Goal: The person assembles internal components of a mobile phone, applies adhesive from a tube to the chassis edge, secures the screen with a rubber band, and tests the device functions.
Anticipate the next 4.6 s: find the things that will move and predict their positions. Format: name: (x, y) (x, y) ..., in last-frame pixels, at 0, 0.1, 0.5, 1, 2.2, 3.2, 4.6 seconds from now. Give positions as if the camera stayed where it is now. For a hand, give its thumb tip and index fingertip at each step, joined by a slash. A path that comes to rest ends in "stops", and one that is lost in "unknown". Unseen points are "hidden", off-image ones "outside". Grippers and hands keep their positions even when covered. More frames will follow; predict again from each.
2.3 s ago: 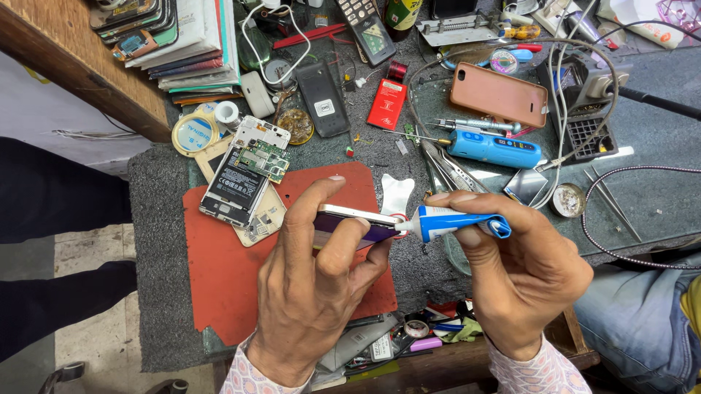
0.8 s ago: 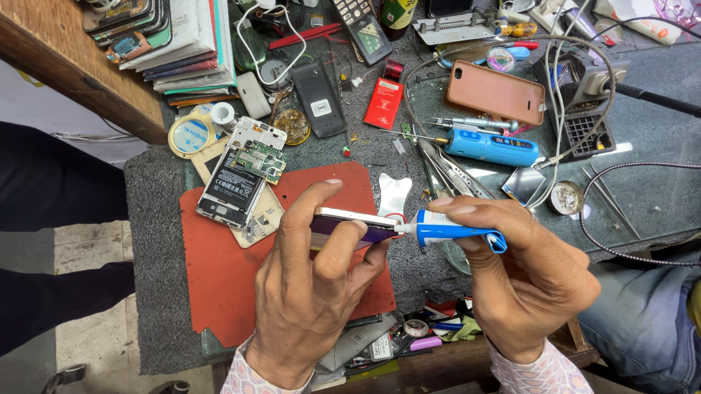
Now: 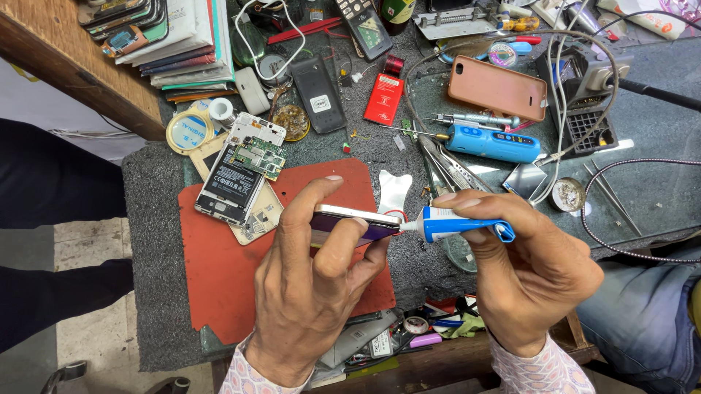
smartphone with orange back: (356, 222) (356, 222) (356, 223) (354, 223) (347, 228) (346, 229) (340, 233)
blue and white glue tube: (459, 225) (459, 225) (461, 225) (462, 229) (454, 231) (447, 234) (433, 242)
left hand: (382, 240)/(352, 219) (382, 240)/(352, 219) (384, 241)/(352, 218) (382, 241)/(347, 219) (380, 242)/(341, 226) (376, 243)/(340, 226) (376, 245)/(334, 231)
right hand: (464, 212)/(465, 208) (465, 213)/(469, 204) (467, 210)/(472, 202) (468, 216)/(474, 208) (459, 221)/(462, 213) (450, 225)/(454, 214) (445, 234)/(444, 220)

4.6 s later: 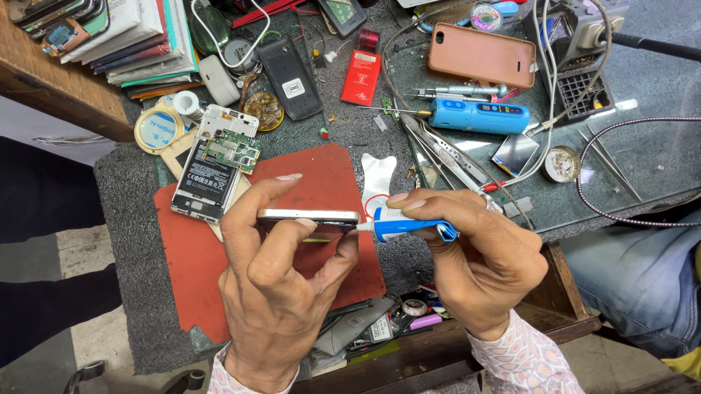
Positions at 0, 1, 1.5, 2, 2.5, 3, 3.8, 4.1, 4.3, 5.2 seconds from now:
smartphone with orange back: (309, 223) (305, 225) (305, 226) (306, 226) (308, 226) (308, 227) (325, 224) (304, 221) (301, 223) (307, 229)
blue and white glue tube: (410, 225) (400, 228) (399, 229) (410, 227) (417, 227) (420, 226) (420, 175) (404, 151) stops
left hand: (352, 232)/(296, 223) (352, 232)/(294, 222) (353, 235)/(295, 223) (352, 235)/(296, 223) (355, 232)/(297, 222) (351, 231)/(297, 225) (358, 234)/(292, 184) (323, 225)/(280, 191) (313, 229)/(283, 201) (312, 234)/(292, 213)
right hand: (423, 216)/(418, 202) (429, 223)/(412, 206) (428, 226)/(409, 205) (430, 222)/(423, 203) (451, 230)/(431, 201) (457, 231)/(435, 202) (424, 162)/(424, 140) (369, 237)/(364, 169) (347, 228)/(348, 179) (345, 225)/(346, 195)

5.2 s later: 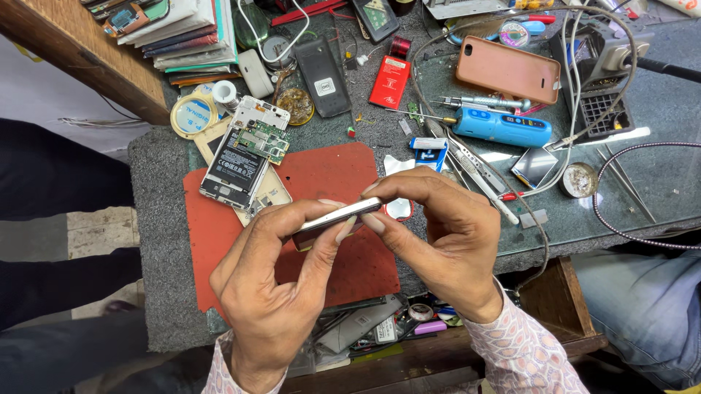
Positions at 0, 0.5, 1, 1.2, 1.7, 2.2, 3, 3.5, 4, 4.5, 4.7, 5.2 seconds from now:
smartphone with orange back: (336, 221) (336, 223) (305, 224) (283, 248) (304, 301) (304, 300) (293, 300) (299, 299) (301, 317) (341, 290) (350, 297) (358, 308)
red rubber band: (400, 208) (400, 208) (400, 208) (400, 208) (387, 222) (386, 221) (421, 287) (442, 301) (436, 268) (386, 288) (362, 290) (353, 295)
left hand: (341, 226)/(325, 204) (342, 230)/(329, 207) (313, 221)/(294, 204) (273, 233)/(258, 216) (297, 266)/(297, 247) (305, 261)/(308, 249) (299, 265)/(301, 255) (318, 267)/(322, 251) (313, 277)/(323, 264) (355, 291)/(347, 274) (351, 306)/(333, 262) (359, 322)/(329, 266)
right hand: (371, 221)/(375, 191) (372, 221)/(377, 198) (424, 194)/(420, 178) (407, 234)/(406, 218) (401, 231)/(399, 217) (402, 226)/(395, 217) (431, 292)/(427, 279) (456, 283)/(468, 272) (465, 259)/(449, 239) (399, 301)/(407, 216) (375, 318)/(359, 237) (388, 336)/(382, 254)

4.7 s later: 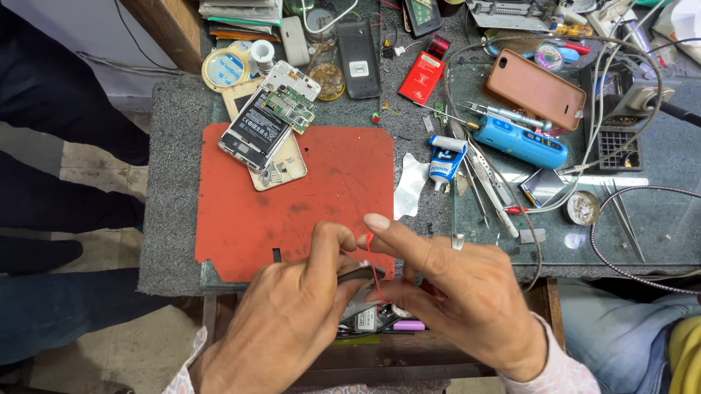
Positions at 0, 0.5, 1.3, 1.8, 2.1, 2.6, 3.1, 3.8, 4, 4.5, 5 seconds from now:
smartphone with orange back: (353, 276) (360, 286) (298, 274) (320, 281) (290, 263) (308, 271) (334, 264) (329, 250) (321, 253) (313, 273) (319, 267)
red rubber band: (373, 266) (359, 272) (403, 267) (346, 269) (345, 264) (389, 253) (418, 257) (349, 258) (360, 263) (386, 261) (409, 244)
left hand: (351, 285)/(344, 238) (357, 302)/(343, 239) (296, 272)/(232, 209) (322, 274)/(290, 193) (296, 259)/(217, 176) (316, 249)/(248, 169) (324, 266)/(244, 202) (318, 260)/(251, 170) (328, 258)/(236, 161) (319, 260)/(215, 154) (333, 284)/(343, 265)
right hand: (374, 299)/(379, 215) (383, 320)/(393, 239) (634, 269)/(543, 223) outside/(315, 278) (449, 386)/(410, 293) (453, 347)/(477, 285) (642, 245)/(538, 219) (397, 375)/(346, 301) (397, 373)/(395, 272) (471, 308)/(481, 275) (596, 211)/(416, 192)

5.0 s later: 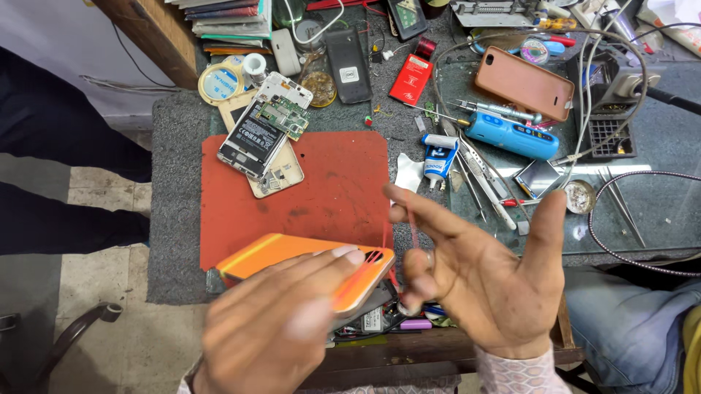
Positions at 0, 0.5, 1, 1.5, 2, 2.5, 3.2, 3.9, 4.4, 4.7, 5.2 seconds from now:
smartphone with orange back: (312, 271) (310, 256) (334, 251) (331, 243) (337, 234) (329, 240) (304, 271) (323, 294) (315, 290) (315, 293) (327, 306)
red rubber band: (401, 243) (375, 277) (346, 238) (317, 199) (321, 181) (318, 184) (298, 213) (330, 270) (316, 263) (313, 246) (331, 248)
left hand: (327, 288)/(335, 268) (363, 266)/(356, 228) (340, 254)/(234, 177) (319, 207)/(261, 158) (256, 208)/(315, 185) (261, 232)/(314, 201) (295, 256)/(303, 225) (324, 300)/(320, 266) (311, 297)/(299, 264) (309, 282)/(306, 247) (321, 285)/(316, 233)
right hand: (584, 199)/(406, 192) (367, 353)/(358, 298) (421, 256)/(429, 244) (365, 309)/(351, 242) (371, 297)/(362, 228) (370, 311)/(356, 230) (513, 214)/(511, 202) (333, 313)/(344, 256) (398, 290)/(405, 240) (387, 313)/(381, 259) (379, 307)/(367, 256)

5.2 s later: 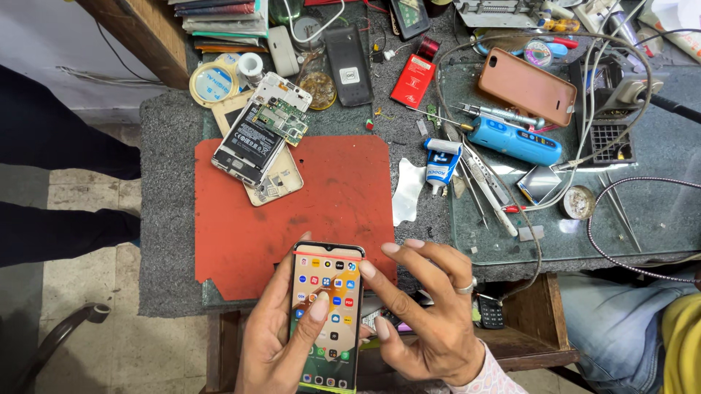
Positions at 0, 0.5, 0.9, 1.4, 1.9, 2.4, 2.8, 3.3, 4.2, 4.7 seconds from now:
smartphone with orange back: (325, 317) (317, 313) (325, 313) (297, 299) (303, 263) (296, 276) (300, 279) stops
red rubber band: (329, 256) (320, 246) (333, 248) (302, 233) (324, 199) (335, 216) (340, 223) stops
blue electric rotary tool: (515, 141) (515, 141) (515, 141) (515, 141) (528, 124) (432, 331) (421, 330) (414, 336) (418, 341) (421, 338)
left hand: (319, 297)/(312, 240) (312, 288)/(299, 232) (321, 291)/(318, 235) (293, 269)/(296, 226) (316, 249)/(309, 193) (316, 260)/(330, 202) (318, 270)/(331, 207) (317, 271)/(325, 207) stops
right hand: (379, 319)/(367, 267) (374, 358)/(354, 310) (384, 327)/(370, 279) (524, 172)/(533, 179) (503, 138)/(524, 99) (449, 316)/(413, 282) (414, 326)/(410, 287) (409, 336)/(402, 296) (410, 340)/(403, 296) (413, 335)/(407, 288)

